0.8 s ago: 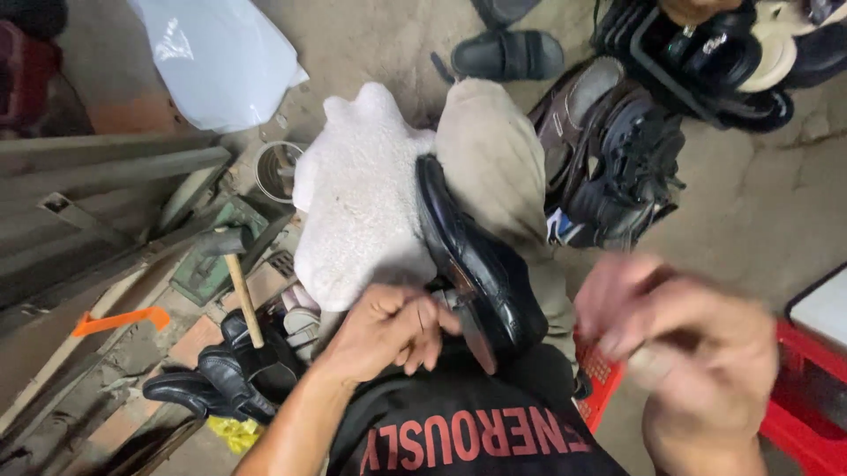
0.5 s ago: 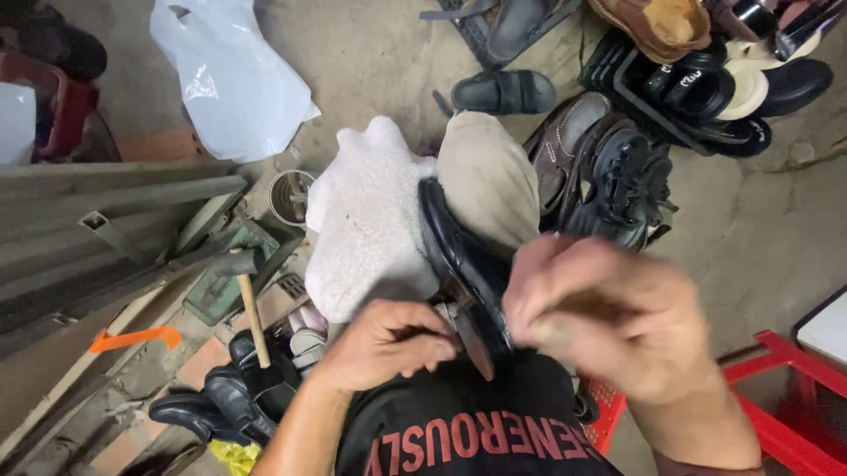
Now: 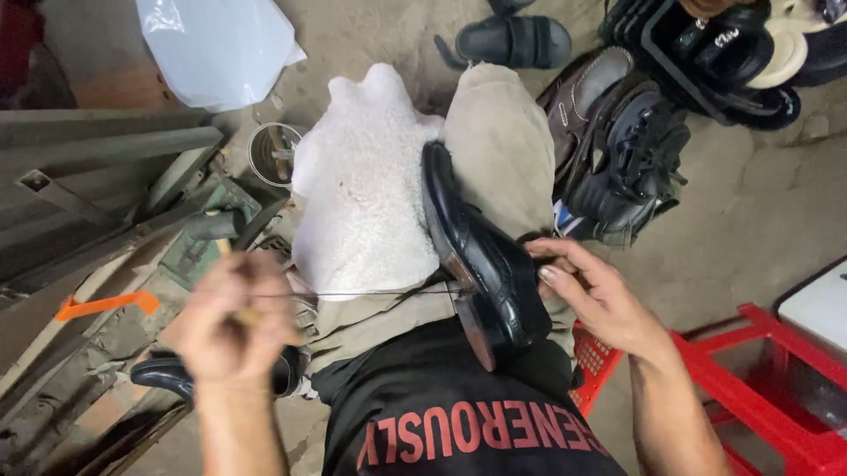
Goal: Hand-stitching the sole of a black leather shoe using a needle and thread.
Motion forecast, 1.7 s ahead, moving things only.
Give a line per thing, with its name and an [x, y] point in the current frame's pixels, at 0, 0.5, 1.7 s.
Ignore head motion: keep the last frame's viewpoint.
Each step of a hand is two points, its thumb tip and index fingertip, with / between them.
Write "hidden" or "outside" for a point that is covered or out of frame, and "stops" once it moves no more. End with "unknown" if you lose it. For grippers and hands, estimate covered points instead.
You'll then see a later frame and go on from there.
stitching awl with wooden handle: [246, 315] [198, 270] [455, 298]
black stitching thread: [364, 294] [347, 282] [333, 274]
left hand: [238, 281]/[246, 286] [224, 233]/[220, 256] [442, 291]/[470, 287]
right hand: [546, 275]/[525, 248] [552, 287]/[542, 295] [563, 224]/[568, 261]

